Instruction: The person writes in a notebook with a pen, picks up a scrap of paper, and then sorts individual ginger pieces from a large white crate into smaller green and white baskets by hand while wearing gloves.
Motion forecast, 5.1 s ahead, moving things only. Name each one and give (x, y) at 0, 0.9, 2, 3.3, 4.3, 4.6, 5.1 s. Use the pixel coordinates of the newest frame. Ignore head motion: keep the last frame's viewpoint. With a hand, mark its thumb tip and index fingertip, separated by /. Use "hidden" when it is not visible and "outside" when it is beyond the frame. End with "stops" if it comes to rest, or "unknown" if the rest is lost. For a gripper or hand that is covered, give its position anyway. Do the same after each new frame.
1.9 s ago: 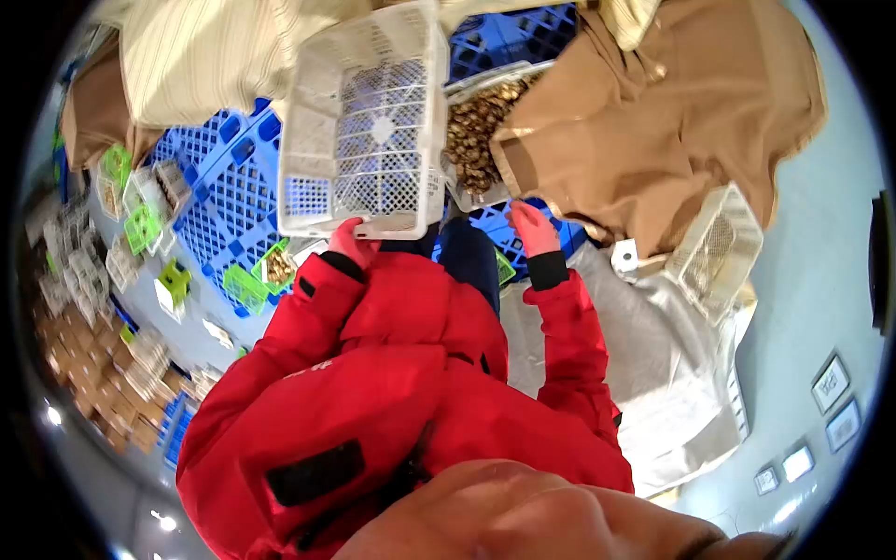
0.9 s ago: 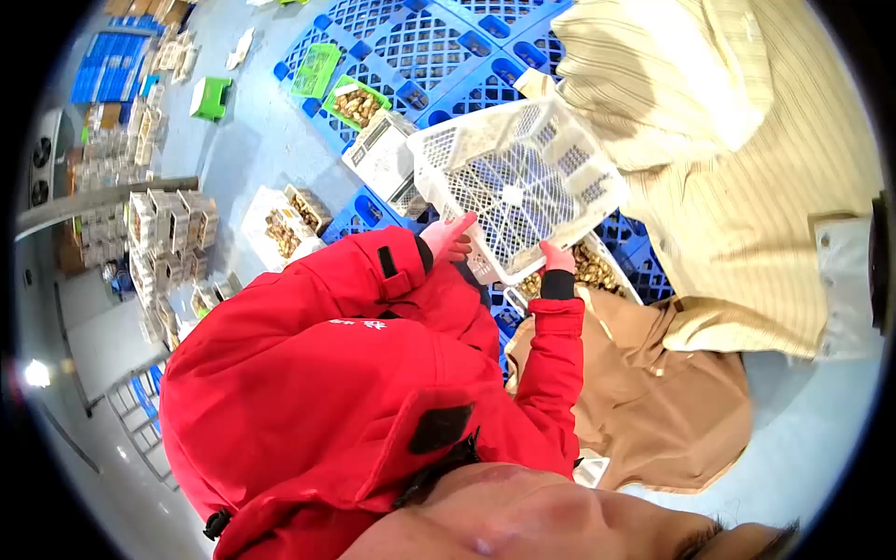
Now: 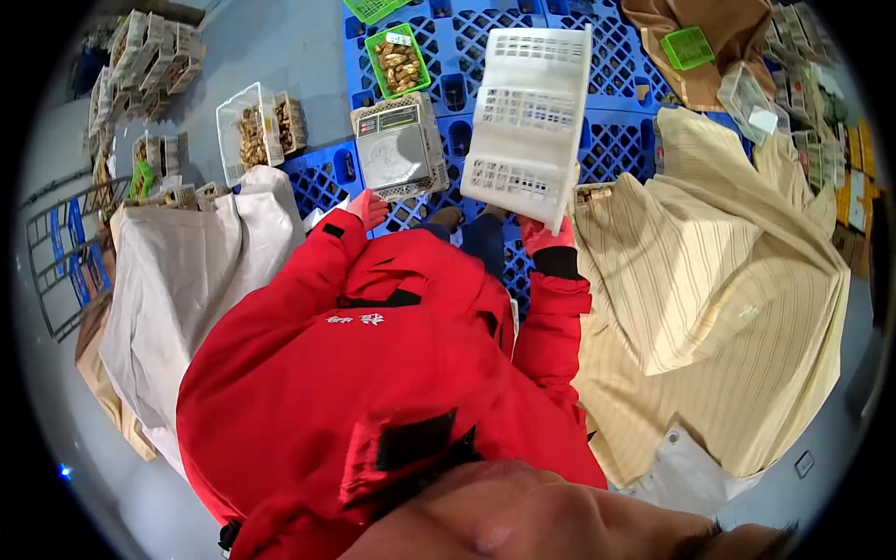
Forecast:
empty white plastic crate: (529, 123) (608, 65) outside outside outside outside outside
left hand: (370, 188)/(382, 198) (391, 126)/(408, 135) outside outside outside outside outside
right hand: (556, 213)/(539, 200) (636, 72)/(622, 68) outside unknown

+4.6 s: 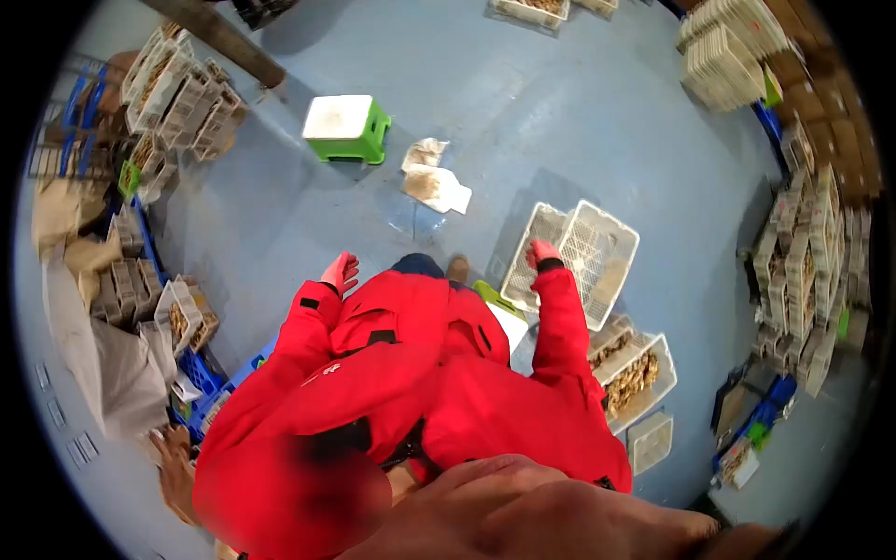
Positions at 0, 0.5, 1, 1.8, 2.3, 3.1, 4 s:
left hand: (342, 253)/(349, 259) (375, 176)/(381, 192) (419, 70)/(428, 84) (361, 29)/(369, 32) outside outside outside
right hand: (533, 241)/(530, 246) (571, 187)/(567, 191) (556, 132)/(554, 132) outside outside outside outside

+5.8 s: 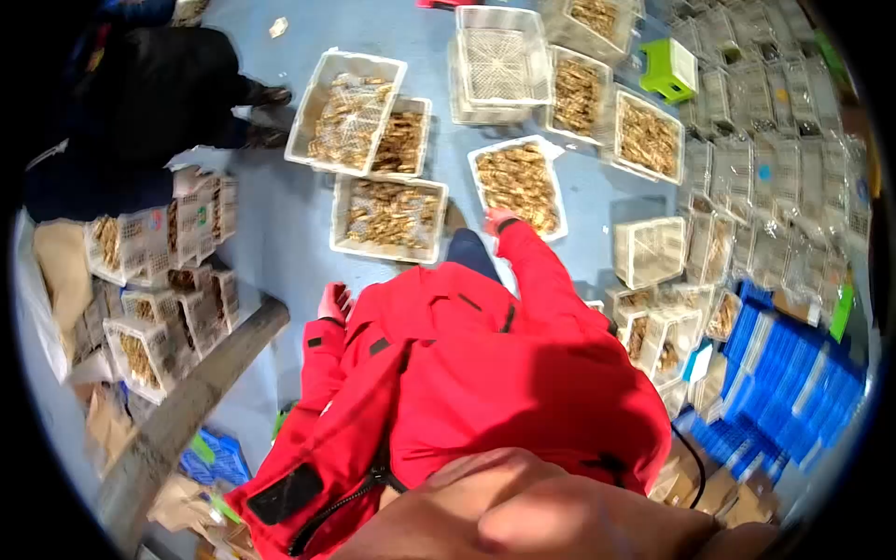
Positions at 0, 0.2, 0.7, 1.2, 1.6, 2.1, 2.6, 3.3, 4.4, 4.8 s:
left hand: (330, 284)/(339, 284) (327, 298)/(337, 298) (337, 302)/(348, 301) (337, 291)/(348, 288) (337, 283)/(348, 282) (329, 252)/(337, 254) (374, 262)/(379, 266) (438, 278)/(430, 276) (463, 169)/(469, 181) (532, 214)/(528, 220)
right hand: (483, 224)/(486, 220) (491, 242)/(492, 246) (457, 215)/(456, 223) (469, 215)/(467, 226) (473, 211)/(472, 219) (485, 287)/(488, 287) (510, 322)/(504, 325) (554, 329)/(557, 321) (562, 264)/(560, 262) (601, 307)/(594, 308)

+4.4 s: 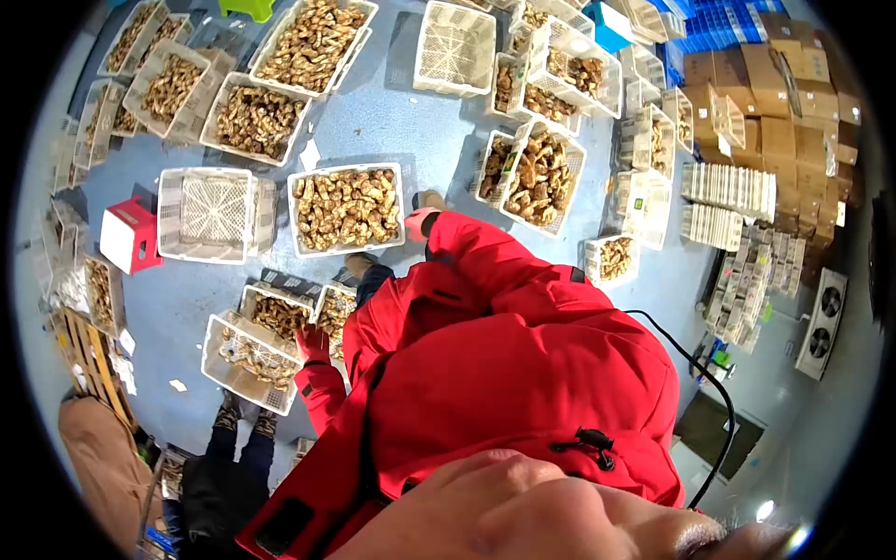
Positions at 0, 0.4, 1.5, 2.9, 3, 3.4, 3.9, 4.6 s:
left hand: (293, 331)/(305, 325) (340, 278)/(348, 277) (395, 206)/(396, 211) (402, 238)/(415, 240) (400, 244)/(413, 246) (362, 312)/(376, 304) (336, 385)/(345, 373) (325, 369)/(334, 358)
right hand: (407, 236)/(407, 231) (476, 188)/(476, 192) (521, 163)/(517, 169) (504, 169)/(501, 174) (503, 167)/(500, 172) (437, 167)/(435, 160) (346, 264)/(346, 260) (369, 258)/(382, 266)

